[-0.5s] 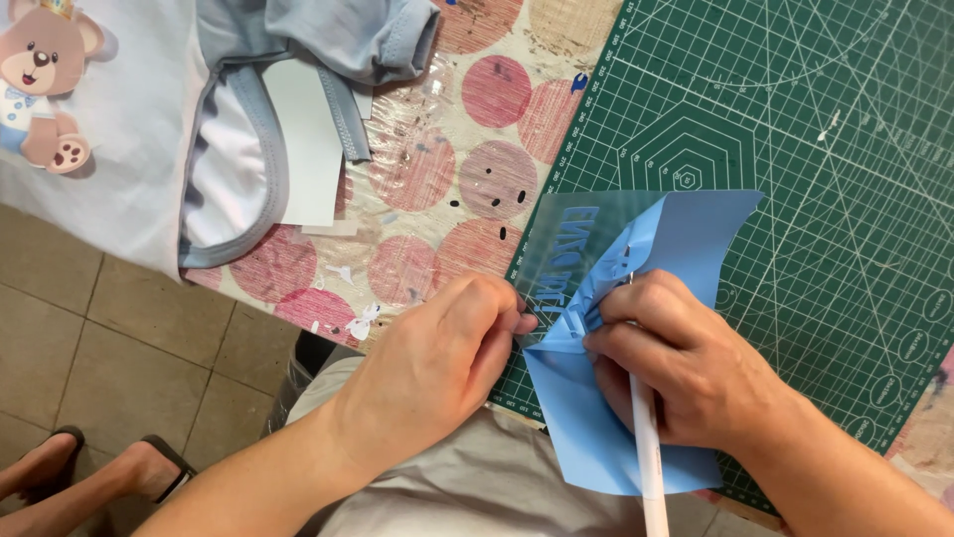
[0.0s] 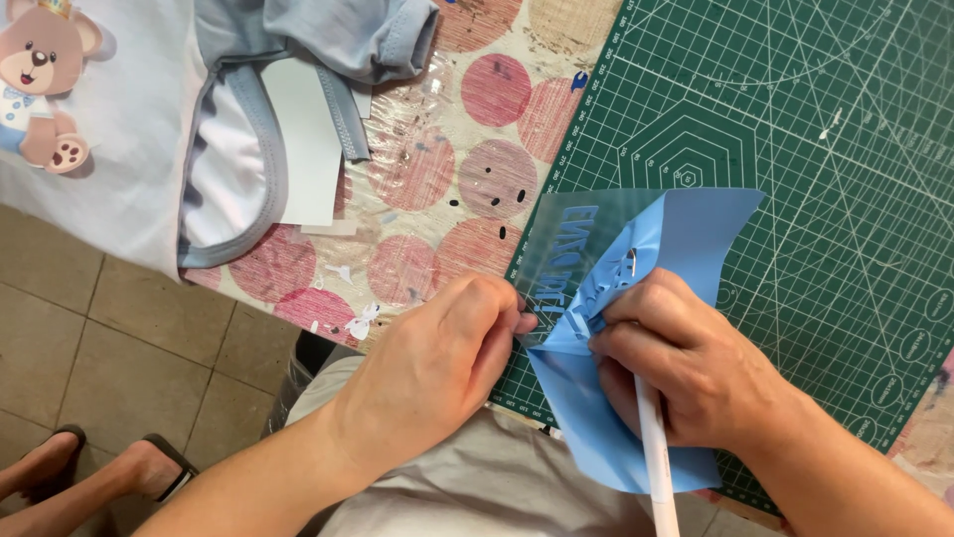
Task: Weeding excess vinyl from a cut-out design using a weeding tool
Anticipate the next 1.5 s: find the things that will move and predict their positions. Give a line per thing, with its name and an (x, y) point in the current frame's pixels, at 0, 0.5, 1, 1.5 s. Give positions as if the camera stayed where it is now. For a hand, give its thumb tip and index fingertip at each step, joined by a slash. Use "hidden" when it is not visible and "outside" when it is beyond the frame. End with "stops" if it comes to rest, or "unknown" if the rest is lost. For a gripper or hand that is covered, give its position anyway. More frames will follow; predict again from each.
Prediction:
blue vinyl sheet with cut lettering: (629, 337) (625, 342) (621, 326) (615, 322)
white weeding tool: (653, 430) (654, 435) (786, 403) (761, 381)
left hand: (509, 324)/(507, 315) (537, 338)/(558, 307) (531, 332)/(558, 306) (524, 318)/(543, 286)
right hand: (602, 361)/(590, 347) (601, 353)/(589, 345) (641, 348)/(664, 337) (624, 337)/(630, 334)

